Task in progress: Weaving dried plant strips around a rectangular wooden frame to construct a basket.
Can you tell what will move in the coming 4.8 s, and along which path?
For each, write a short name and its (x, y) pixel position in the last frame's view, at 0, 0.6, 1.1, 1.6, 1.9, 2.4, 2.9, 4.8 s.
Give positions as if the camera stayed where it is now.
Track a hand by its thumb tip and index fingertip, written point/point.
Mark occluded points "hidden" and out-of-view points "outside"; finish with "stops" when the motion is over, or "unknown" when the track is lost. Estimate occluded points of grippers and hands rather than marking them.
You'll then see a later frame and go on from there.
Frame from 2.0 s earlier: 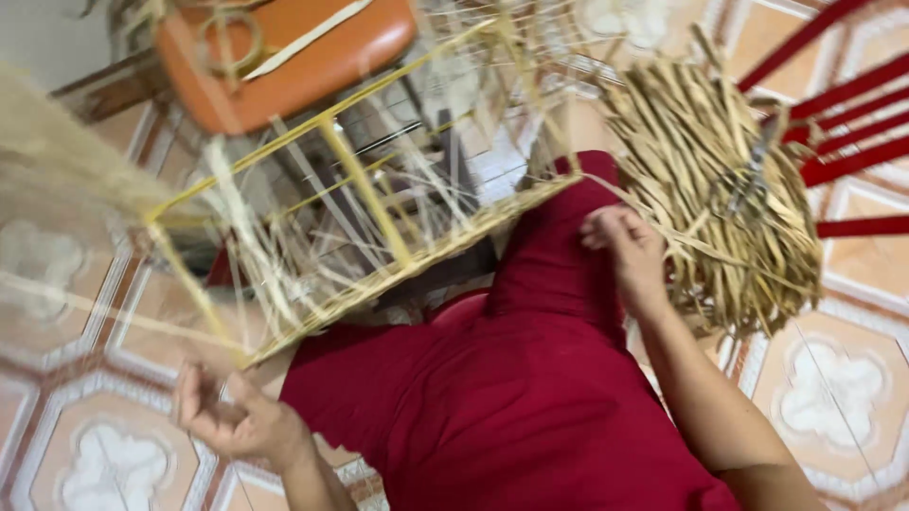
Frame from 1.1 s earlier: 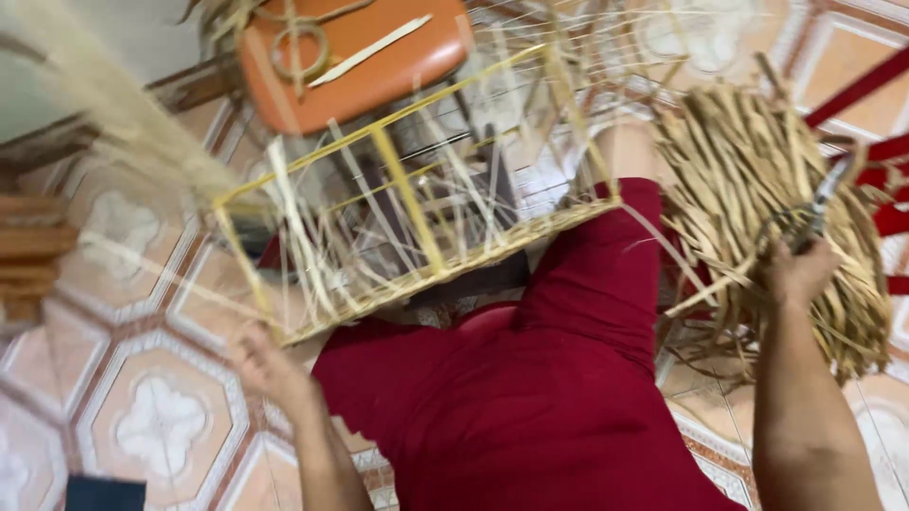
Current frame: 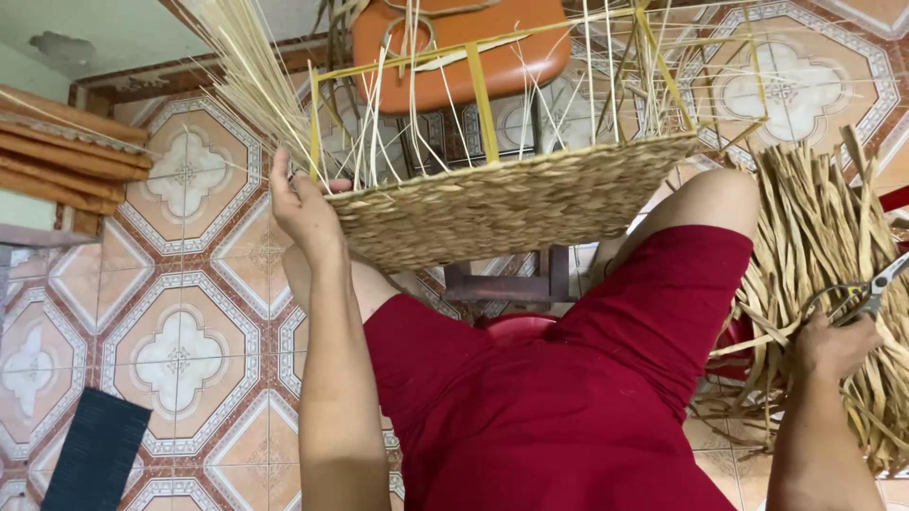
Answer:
metal scissors: (866, 294) (864, 294) (869, 288) (867, 287) (870, 293) (871, 288) outside (540, 23)
left hand: (299, 173)/(278, 144) (296, 162)/(287, 138) (294, 156)/(296, 134) (312, 199)/(316, 174) (329, 224)/(333, 206) (346, 215)/(338, 197) (338, 204)/(320, 182) (788, 406)/(847, 392)
right hand: (821, 314)/(866, 318) (817, 316)/(860, 320) (823, 313)/(863, 317) (816, 311)/(855, 318) (824, 310)/(853, 318) (845, 322)/(857, 319) outside (861, 261)/(853, 252)

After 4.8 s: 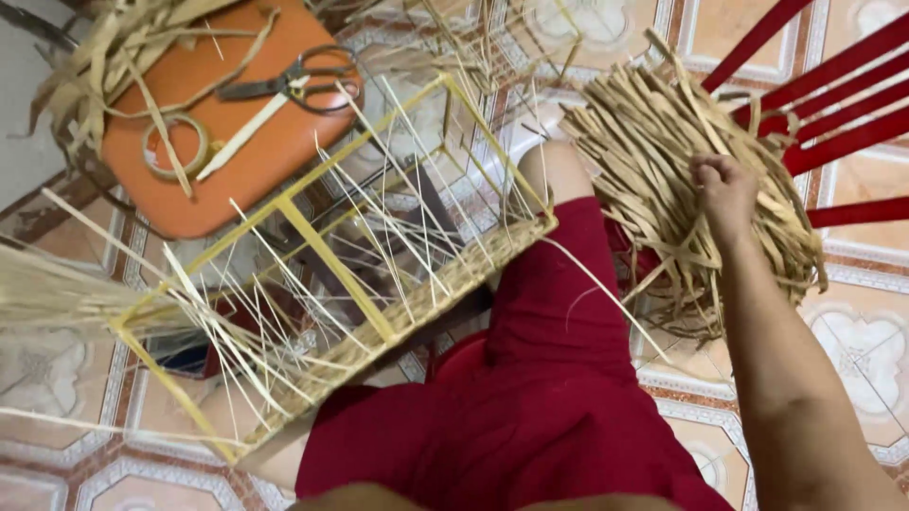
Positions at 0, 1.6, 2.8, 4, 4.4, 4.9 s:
partly woven rectangular basket frame: (338, 273) (357, 249) (337, 269) (313, 277) (313, 277) (325, 263)
dried plant strip: hidden (710, 294) (365, 476) (333, 425) (362, 429) (370, 418)
left hand: (715, 510)/(758, 492) (245, 454)/(255, 421) (279, 443)/(285, 433) outside (319, 464)/(298, 475) (284, 454)/(235, 454)
right hand: (704, 166)/(695, 160) (732, 266)/(704, 255) (392, 509)/(351, 503) (357, 430)/(353, 420) (362, 433)/(329, 400) (341, 384)/(343, 378)

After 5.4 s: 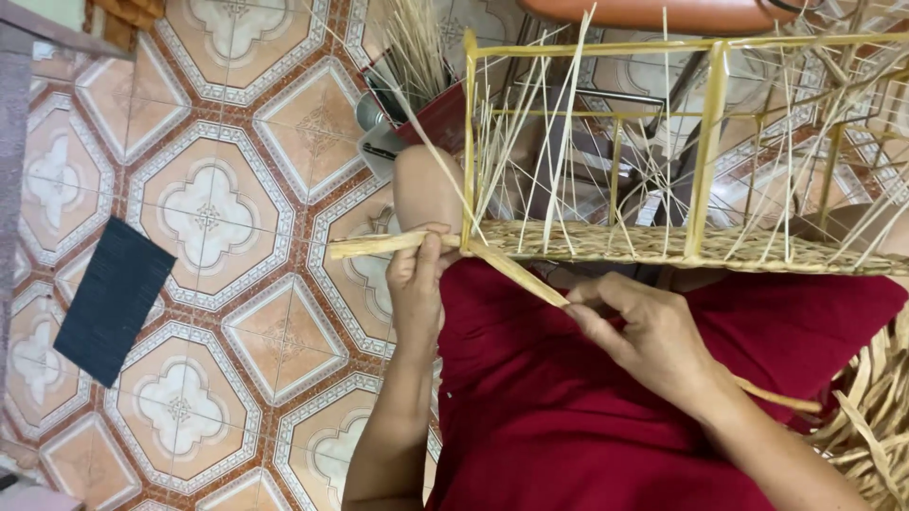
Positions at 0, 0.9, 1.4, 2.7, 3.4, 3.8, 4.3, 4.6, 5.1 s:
dried plant strip: (547, 291) (591, 308) (553, 290) (600, 339) (543, 301) (559, 319) (729, 248) (693, 201) (671, 180)
left hand: (430, 237)/(444, 230) (488, 260)/(488, 228) (445, 248)/(445, 235) (483, 271)/(491, 258) (503, 245)/(507, 230) (498, 243)/(511, 228) (511, 265)/(517, 241) (508, 250)/(503, 236) (521, 241)/(521, 235)
right hand: (574, 311)/(577, 297) (602, 279)/(590, 258) (586, 295)/(583, 282) (599, 273)/(562, 264) (550, 277)/(550, 233) (583, 284)/(600, 277) (589, 270)/(588, 251) (550, 244)/(547, 239) (601, 270)/(584, 270)

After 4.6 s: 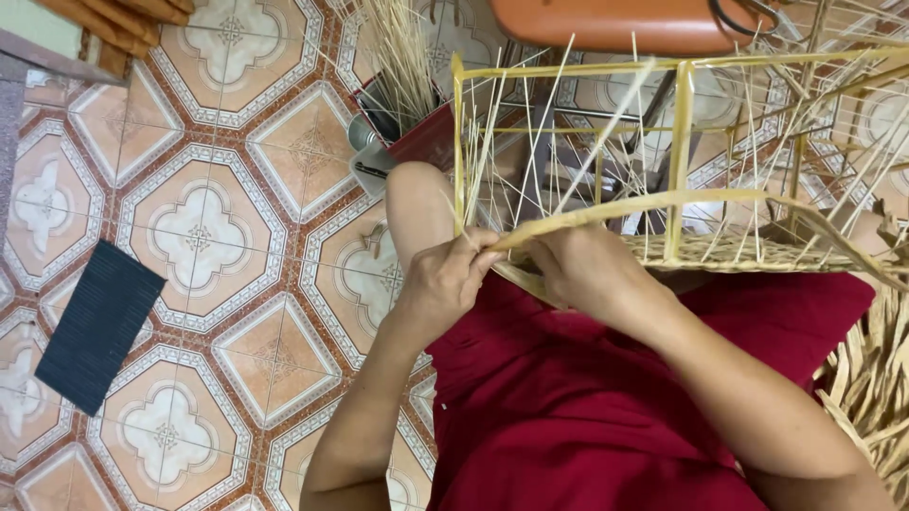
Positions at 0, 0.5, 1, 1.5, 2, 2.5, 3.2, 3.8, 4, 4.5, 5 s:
partly woven rectangular basket frame: (677, 166) (680, 166) (672, 169) (666, 172) (672, 164) (683, 166) (677, 164) (724, 152) (712, 156) (704, 159) (685, 155)
dried plant strip: (668, 200) (646, 181) (689, 154) (616, 297) (663, 267) (545, 284) (555, 298) (651, 335) (646, 342) (641, 346) (640, 329)
dried plant strip: hidden hidden hidden hidden hidden hidden hidden hidden hidden outside (822, 286)
left hand: (495, 252)/(490, 238) (507, 243)/(507, 237) (508, 255)/(510, 245) (490, 247)/(500, 242) (493, 239)/(487, 222) (506, 250)/(515, 241) (519, 251)/(536, 242) (499, 244)/(490, 228) (508, 239)/(506, 229) (506, 239)/(501, 231) (534, 305)/(522, 281)
right hand: (535, 245)/(532, 241) (584, 268)/(568, 268) (575, 224)/(562, 208) (724, 325)/(673, 290) (542, 308)/(546, 289) (545, 259)/(530, 237) (557, 255)/(576, 254) outside outside outside outside

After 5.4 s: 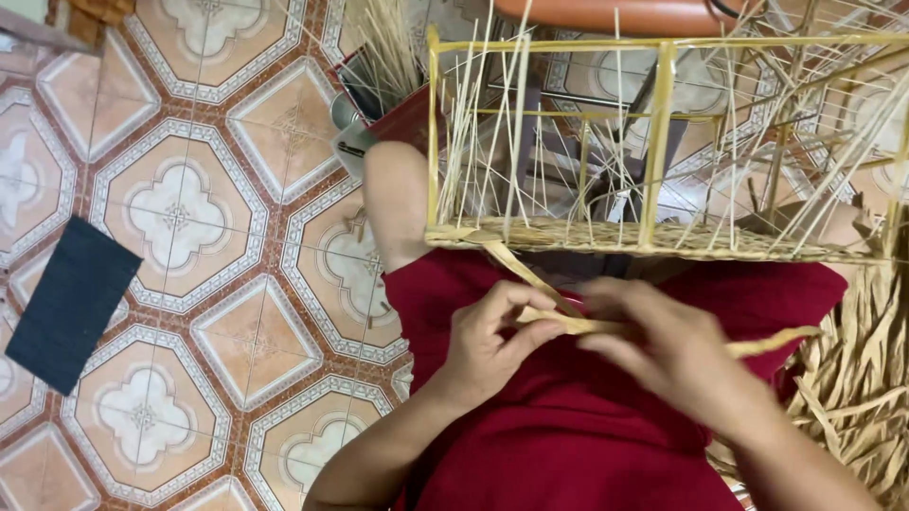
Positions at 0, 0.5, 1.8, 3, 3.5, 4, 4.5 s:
partly woven rectangular basket frame: (655, 153) (634, 158) (646, 153) (641, 157) (645, 156) (640, 157) (636, 161)
dried plant strip: (528, 277) (526, 292) (693, 310) (666, 206) (720, 263) (574, 253) (679, 270)
dried plant strip: (625, 329) (659, 281) (695, 284) (587, 299) (586, 312) (607, 319) (667, 341)
left hand: (559, 325)/(548, 302) (490, 246)/(484, 232) (499, 234)/(494, 222) (503, 247)/(503, 242) (520, 232)/(516, 230) (526, 231)/(536, 230) (519, 240)/(519, 223)
right hand: (590, 344)/(592, 292) (518, 256)/(523, 241) (564, 288)/(566, 279) (527, 221)/(534, 167) (615, 269)/(605, 270) (594, 265)/(607, 255) (530, 288)/(550, 260)

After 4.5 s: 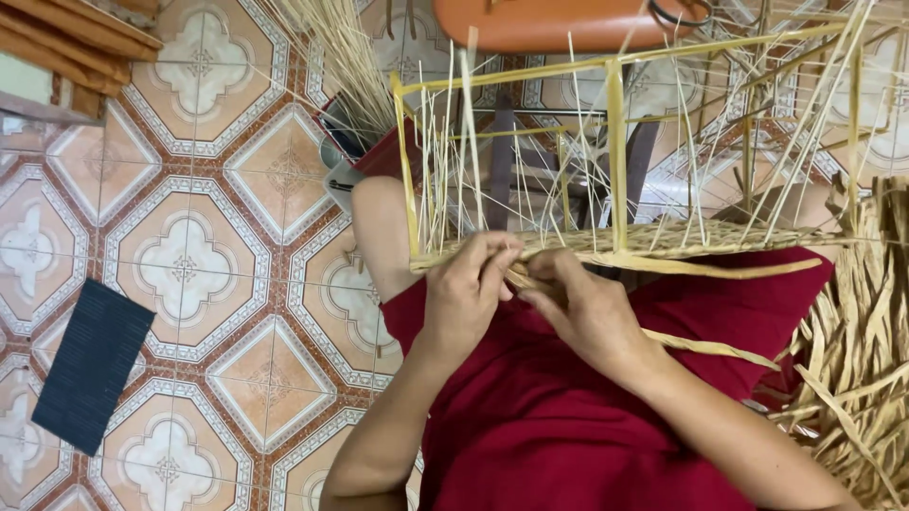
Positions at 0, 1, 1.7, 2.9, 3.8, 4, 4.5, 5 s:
dried plant strip: (668, 267) (601, 329) (630, 343) (703, 232) (640, 248) (628, 253) (627, 266) (625, 270)
dried plant strip: (660, 338) (649, 209) (613, 253) (729, 302) (649, 295) (602, 283) (672, 222) (705, 165)
left hand: (510, 248)/(509, 231) (516, 246)/(515, 238) (520, 217)/(536, 223) (544, 241)/(543, 243) (516, 248)/(506, 246) (579, 267)/(570, 241) (578, 253)/(572, 247) (567, 232)/(569, 229)
right hand: (525, 294)/(541, 266) (620, 219)/(613, 226) (638, 263)/(661, 260) (590, 238)/(572, 233) (647, 253)/(666, 246) (627, 274)/(644, 267) (634, 282)/(626, 260) (685, 197)/(665, 196)

